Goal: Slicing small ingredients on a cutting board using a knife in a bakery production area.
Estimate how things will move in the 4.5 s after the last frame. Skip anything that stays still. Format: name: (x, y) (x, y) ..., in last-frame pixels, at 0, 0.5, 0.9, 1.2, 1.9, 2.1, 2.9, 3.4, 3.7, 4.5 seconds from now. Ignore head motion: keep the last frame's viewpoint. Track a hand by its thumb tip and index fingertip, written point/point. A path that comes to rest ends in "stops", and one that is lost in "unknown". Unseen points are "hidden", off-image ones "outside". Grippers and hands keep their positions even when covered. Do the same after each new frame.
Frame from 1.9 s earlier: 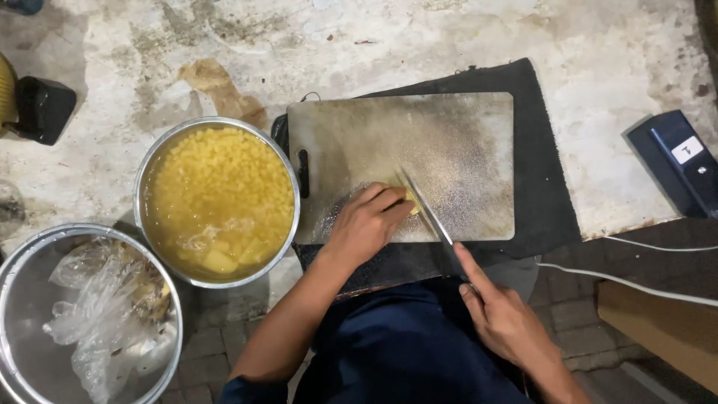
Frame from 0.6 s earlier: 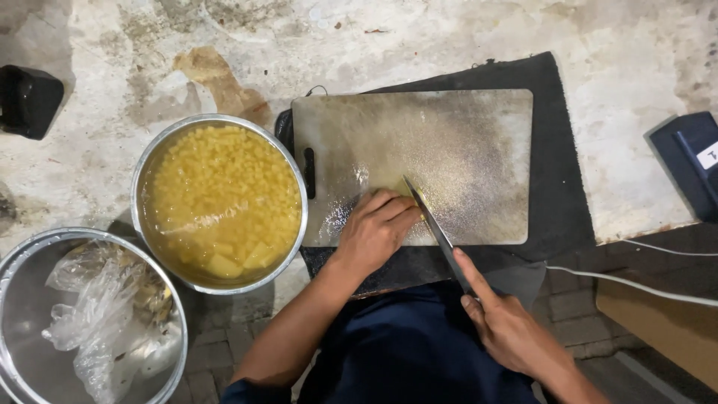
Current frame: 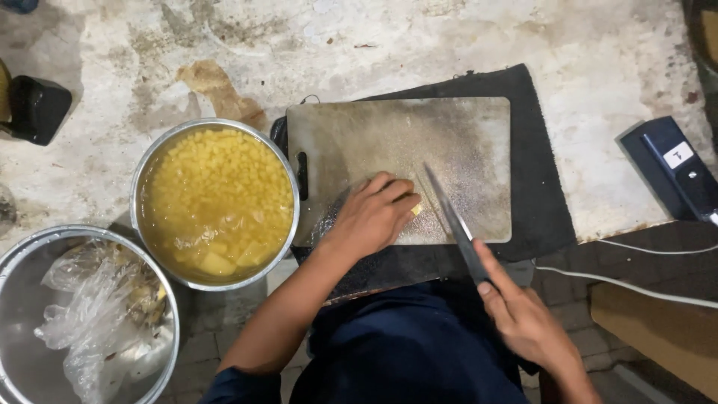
chef's knife with black handle: (467, 242) (451, 252) (444, 251) (444, 251) (441, 251) (444, 251) (437, 255) (473, 264) (449, 267) (347, 258)
left hand: (413, 211)/(417, 200) (416, 217)/(406, 203) (412, 217)/(407, 208) (410, 215)/(407, 206) (406, 215)/(406, 208) (404, 219)/(405, 207) (395, 219)/(397, 214) (399, 222)/(405, 196) (404, 221)/(421, 201) (228, 207)/(223, 187)
right hand: (484, 287)/(478, 238) (472, 300)/(462, 251) (467, 307)/(457, 255) (475, 315)/(457, 259) (466, 303)/(452, 254) (466, 297)/(456, 247) (462, 305)/(448, 254) (485, 297)/(482, 251) (459, 295)/(454, 246) (385, 296)/(355, 249)

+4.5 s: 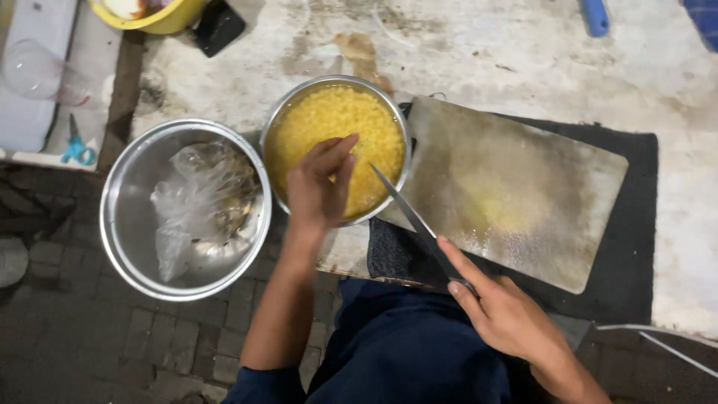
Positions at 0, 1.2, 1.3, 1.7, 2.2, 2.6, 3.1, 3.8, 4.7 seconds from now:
chef's knife with black handle: (431, 240) (525, 264) (530, 269) (519, 271) (514, 268) (524, 249) (517, 265) (514, 242) (561, 269)
peeled potato piece: hidden (473, 208) (492, 221) (500, 222) stops
left hand: (353, 154)/(357, 136) (478, 215)/(478, 201) (495, 219)/(493, 215) (491, 231)/(499, 220) (489, 223)/(497, 220) (493, 223)/(496, 226) (487, 223)/(496, 220) (483, 218)/(489, 221) (484, 222)/(520, 211)
right hand: (454, 286)/(440, 235) (529, 310)/(537, 264) (530, 313)/(541, 268) (525, 327)/(532, 278) (521, 330)/(526, 277) (537, 286)/(532, 237) (528, 312)/(528, 263) (528, 294)/(521, 243) (557, 309)/(577, 263)

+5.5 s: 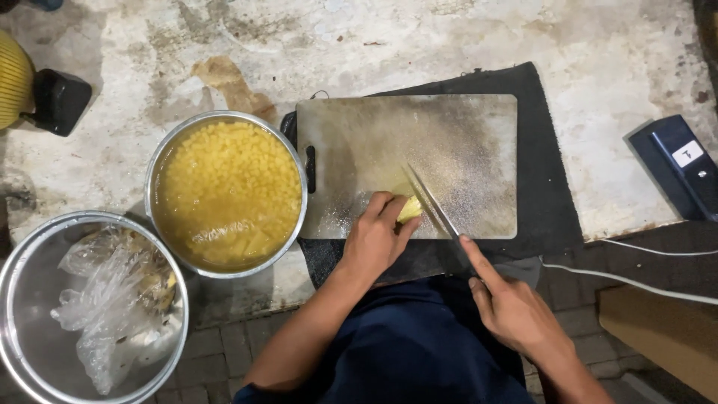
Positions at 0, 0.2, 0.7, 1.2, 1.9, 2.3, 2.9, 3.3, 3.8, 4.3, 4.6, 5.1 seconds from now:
chef's knife with black handle: (453, 233) (447, 237) (435, 231) (434, 234) (425, 228) (412, 211) (410, 221) (411, 217) (402, 218) (435, 232) (413, 230) (504, 263)
left hand: (417, 220)/(407, 200) (415, 223)/(407, 202) (412, 217)/(408, 202) (410, 219)/(408, 200) (408, 224)/(403, 207) (408, 220)/(406, 206) (401, 226)/(400, 210) (402, 226)/(399, 214) (402, 226)/(398, 215) (415, 232)/(416, 218) (445, 233)/(448, 231) (411, 212)/(414, 199)
right hand: (473, 288)/(466, 233) (470, 293)/(460, 238) (459, 277)/(443, 227) (457, 278)/(445, 228) (454, 281)/(432, 228) (436, 258)/(416, 207) (433, 270)/(418, 218) (435, 266)/(416, 210) (424, 263)/(405, 212) (460, 273)/(458, 233) (450, 276)/(454, 247) (528, 312)/(527, 287)

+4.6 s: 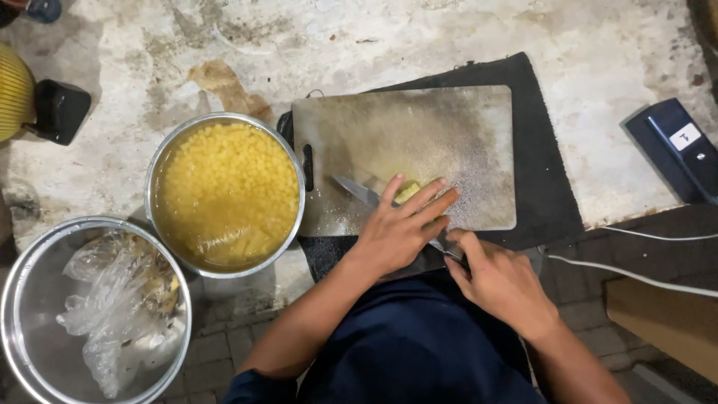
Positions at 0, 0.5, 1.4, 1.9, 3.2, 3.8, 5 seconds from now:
chef's knife with black handle: (413, 222) (506, 252) (415, 228) (394, 232) (474, 206) (460, 182) (470, 174)
left hand: (443, 223)/(447, 221) (409, 203)/(411, 190) (411, 176)/(395, 145) (372, 171)/(352, 139) (247, 238)/(188, 182) (227, 210)/(213, 183) (237, 199)/(224, 204)
right hand: (451, 266)/(454, 237) (531, 300)/(529, 274) (417, 248)/(410, 227) (387, 256)/(384, 227) (469, 242)/(478, 213) (461, 218)/(464, 183) (465, 210)/(472, 178)

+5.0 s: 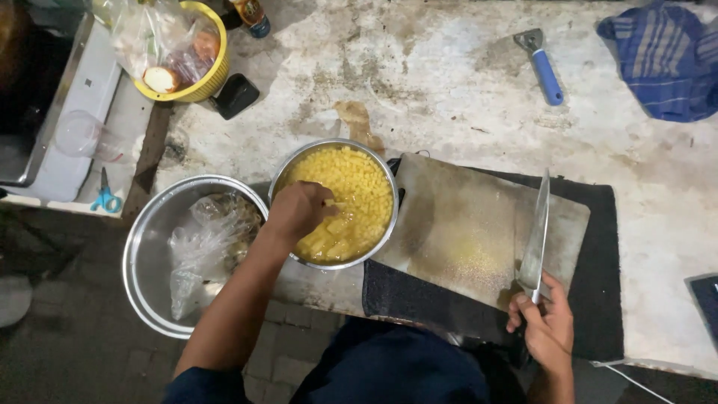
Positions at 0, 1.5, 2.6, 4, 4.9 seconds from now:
chef's knife with black handle: (533, 267) (536, 277) (524, 317) (522, 313) (513, 304)
left hand: (337, 210)/(325, 209) (323, 190)/(326, 188) (475, 253)/(489, 254) (488, 258)/(491, 245) (487, 256)/(488, 249)
right hand: (519, 296)/(533, 271) (527, 313)/(541, 283) (542, 389)/(535, 338) (530, 377)/(528, 331) (522, 361)/(522, 319)

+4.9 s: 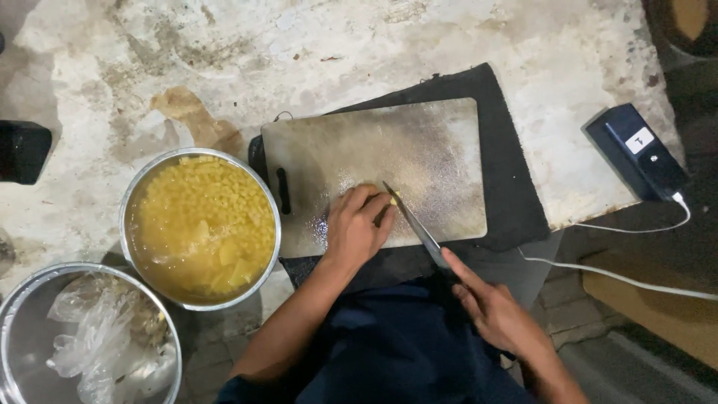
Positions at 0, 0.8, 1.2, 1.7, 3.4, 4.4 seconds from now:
chef's knife with black handle: (432, 247) (426, 260) (327, 274) (437, 247) (462, 166) (458, 234)
small peeled potato piece: (394, 200) (380, 190) hidden hidden hidden hidden
left hand: (391, 208)/(390, 200) (385, 203)/(387, 192) (205, 234)/(207, 231) (192, 242)/(191, 261) (399, 205)/(408, 202) (404, 209)/(407, 201)
right hand: (460, 292)/(449, 250) (446, 290)/(440, 248) (373, 296)/(341, 262) (449, 275)/(449, 229) unknown

